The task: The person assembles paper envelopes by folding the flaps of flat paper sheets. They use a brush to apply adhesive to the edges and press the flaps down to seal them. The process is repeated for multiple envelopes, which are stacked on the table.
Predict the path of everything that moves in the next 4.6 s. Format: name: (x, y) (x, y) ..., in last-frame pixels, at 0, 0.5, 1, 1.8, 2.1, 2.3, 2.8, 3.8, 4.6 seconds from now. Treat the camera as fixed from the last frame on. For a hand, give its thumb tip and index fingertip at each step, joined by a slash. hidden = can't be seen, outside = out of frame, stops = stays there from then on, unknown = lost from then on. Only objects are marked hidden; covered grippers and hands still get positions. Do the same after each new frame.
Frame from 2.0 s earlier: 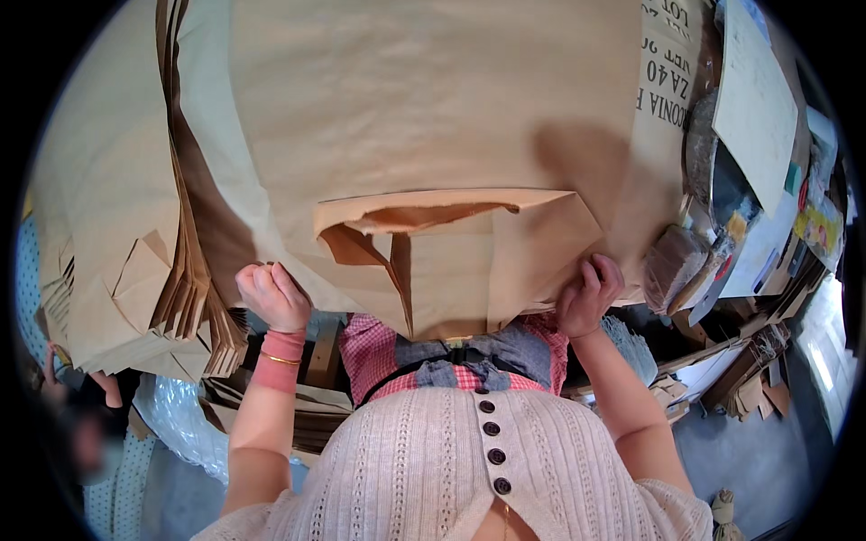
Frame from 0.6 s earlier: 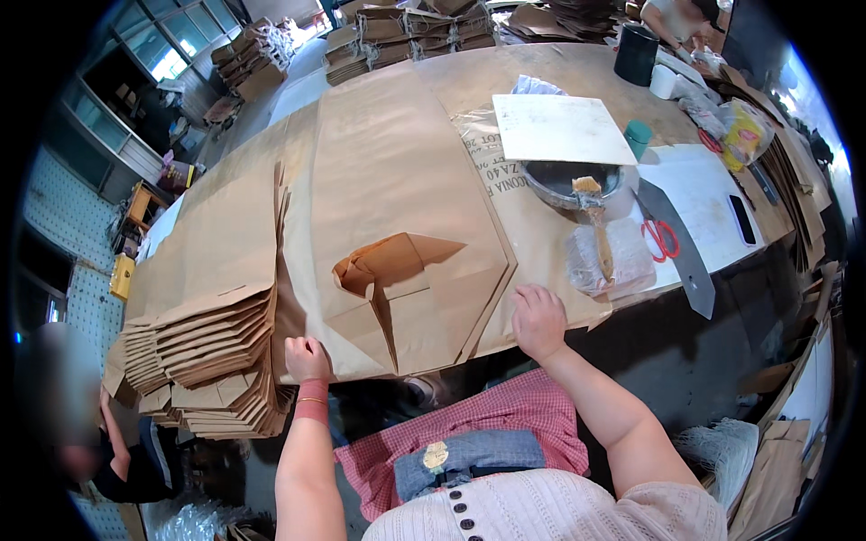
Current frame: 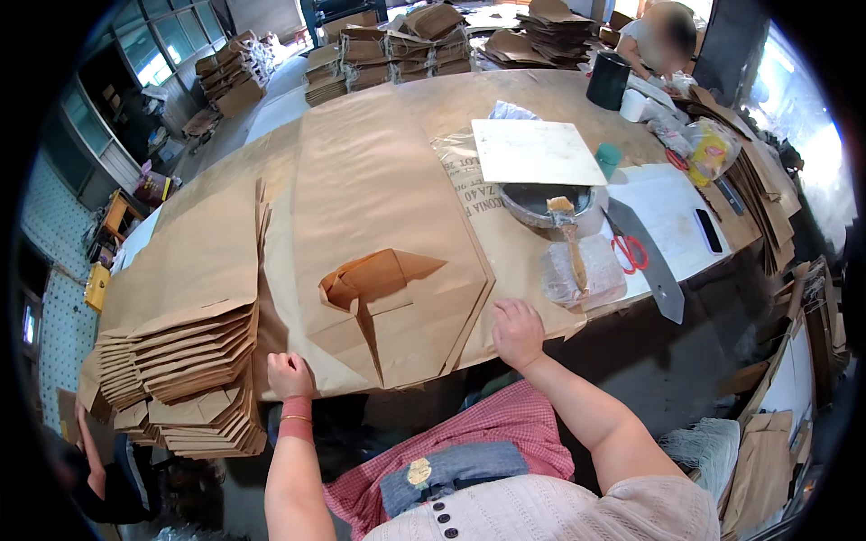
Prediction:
brown paper bag with folded flaps: (379, 223) (379, 223) (379, 223) (372, 232) (371, 244) (373, 253) (383, 269) (387, 265) (388, 278)
left hand: (292, 353)/(291, 364) (294, 353)/(293, 364) (295, 354)/(294, 363) (330, 282)/(326, 265) (335, 291)/(343, 286) (336, 293)/(340, 291) (362, 300)/(361, 294) (354, 291)/(357, 290) (360, 303)/(355, 303)
right hand: (497, 324)/(495, 311) (498, 325)/(496, 312) (501, 325)/(498, 309) (435, 301)/(423, 283) (372, 290)/(361, 275) (376, 306)/(369, 295) (388, 317)/(383, 306) (415, 263)/(416, 263) (386, 323)/(386, 317)

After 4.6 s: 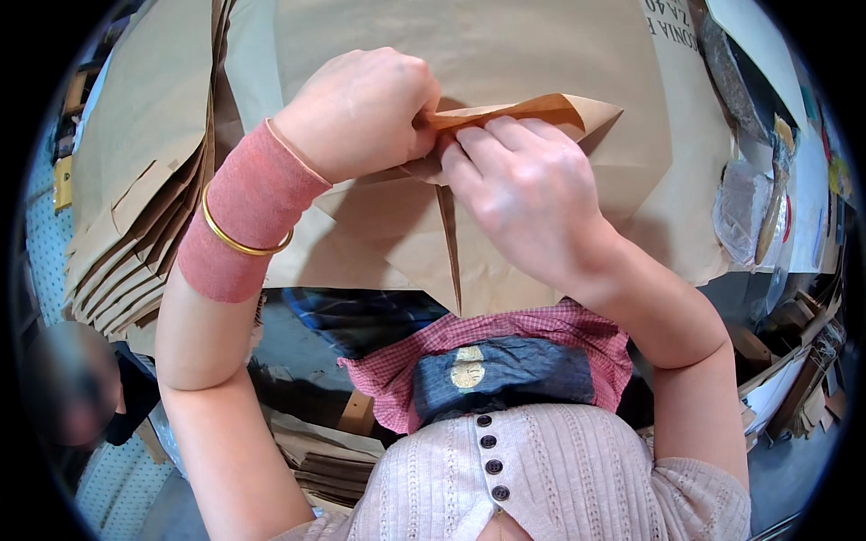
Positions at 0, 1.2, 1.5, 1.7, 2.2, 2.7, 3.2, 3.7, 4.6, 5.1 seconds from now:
brown paper bag with folded flaps: (467, 68) (471, 83) (461, 84) (459, 82) (456, 86) stops
left hand: (417, 123)/(404, 121) (408, 121)/(390, 122) (400, 130)/(389, 129) (401, 124)/(388, 122) (407, 128)/(393, 123) (405, 124)/(392, 131) (408, 140)/(392, 132) (409, 143)/(387, 140) (405, 130)/(396, 128) (398, 140)/(378, 136)
right hand: (474, 178)/(475, 165) (461, 188)/(463, 178) (468, 185)/(467, 177) stops

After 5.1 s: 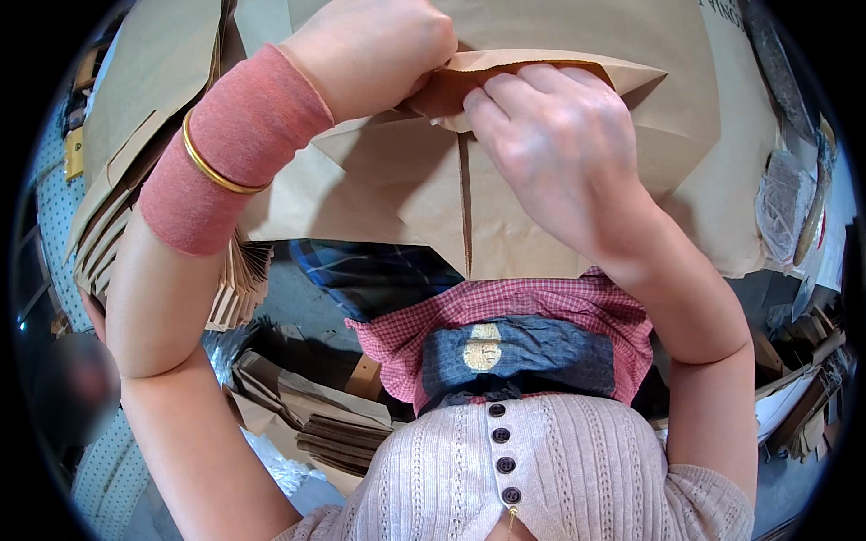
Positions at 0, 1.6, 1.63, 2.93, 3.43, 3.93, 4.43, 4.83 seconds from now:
left hand: (417, 84)/(395, 79) (429, 70)/(414, 65) (432, 71)/(417, 66) (416, 64)/(410, 56) (416, 67)/(405, 63) (416, 72)/(404, 66) (418, 63)/(407, 56) (437, 79)/(415, 65)

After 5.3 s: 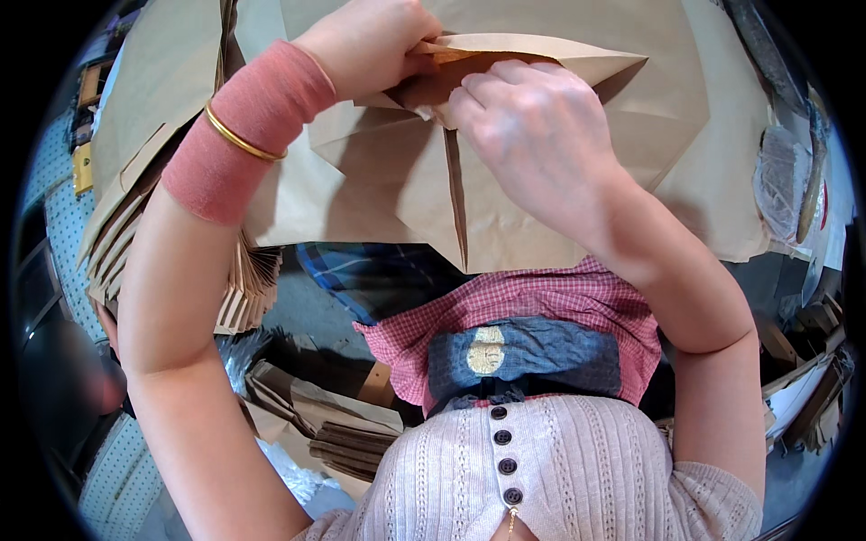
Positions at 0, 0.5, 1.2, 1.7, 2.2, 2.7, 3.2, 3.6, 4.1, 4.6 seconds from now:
brown paper bag with folded flaps: (474, 34) (472, 32) (476, 29) (476, 29) (477, 29) (479, 29) (477, 26) (481, 11) outside outside
left hand: (418, 67)/(406, 63) (414, 81)/(401, 74) (411, 71)/(405, 64) (405, 66)/(398, 63) (406, 65)/(403, 58) (411, 59)/(410, 60) (418, 48)/(405, 49) (441, 33)/(425, 28) (465, 29)/(451, 25) (391, 135)/(392, 92)
right hand: (479, 125)/(480, 123) (483, 124)/(480, 119) (483, 126)/(480, 121) (487, 126)/(485, 116) (482, 124)/(480, 119) (484, 125)/(480, 118) (481, 129)/(481, 123) (492, 141)/(494, 131) (578, 169)/(572, 85) (648, 133)/(605, 66)

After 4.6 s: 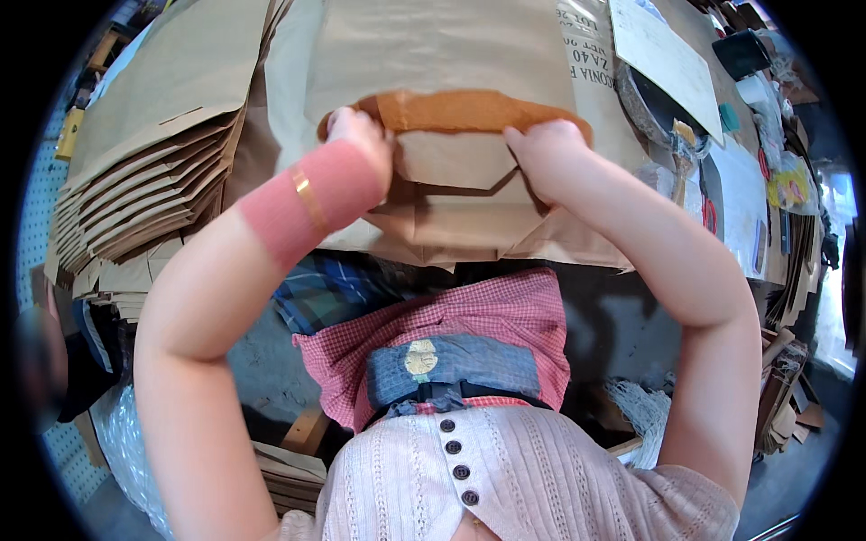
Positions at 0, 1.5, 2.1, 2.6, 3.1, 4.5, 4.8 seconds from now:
brown paper bag with folded flaps: (444, 74) (466, 78) (481, 64) (486, 63) (453, 89) (433, 110) (440, 113)
wooden-handled glue brush: (679, 165) (679, 165) (693, 126) (721, 147) (494, 163) (563, 146) (526, 169)
left hand: (360, 179)/(366, 150) (396, 222)/(398, 194) (371, 251)/(380, 175) (370, 250)/(383, 155) (420, 247)/(404, 121) (404, 214)/(397, 201) (408, 182)/(397, 178)
right hand: (545, 188)/(518, 144) (633, 199)/(626, 170) (689, 118)/(692, 120) (723, 151)/(719, 141) (488, 155)/(484, 165) (570, 147)/(562, 138) (522, 163)/(521, 170)

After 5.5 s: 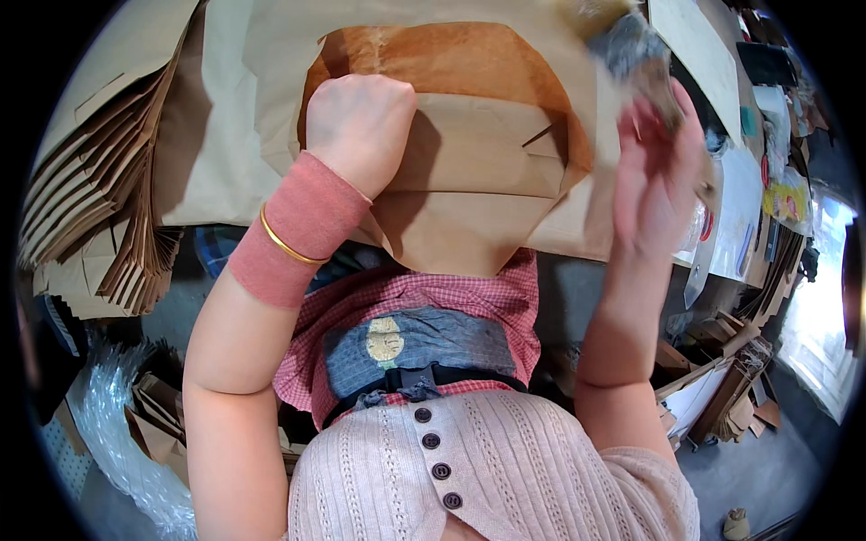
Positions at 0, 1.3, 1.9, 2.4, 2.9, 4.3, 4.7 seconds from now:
wooden-handled glue brush: (652, 84) (504, 42) (527, 247) (455, 176) (512, 262) (433, 18) (428, 17)
left hand: (373, 113)/(375, 118) (385, 125)/(374, 61) (389, 118)/(395, 60) (381, 90)/(391, 64) (393, 85)/(406, 57) (389, 113)/(375, 87) (385, 107)/(372, 89)
right hand: (671, 123)/(642, 97) (551, 54)/(520, 38) (530, 259)/(519, 233) (459, 169)/(454, 170) (513, 243)/(512, 247) (422, 7)/(440, 19) outside/(440, 8)

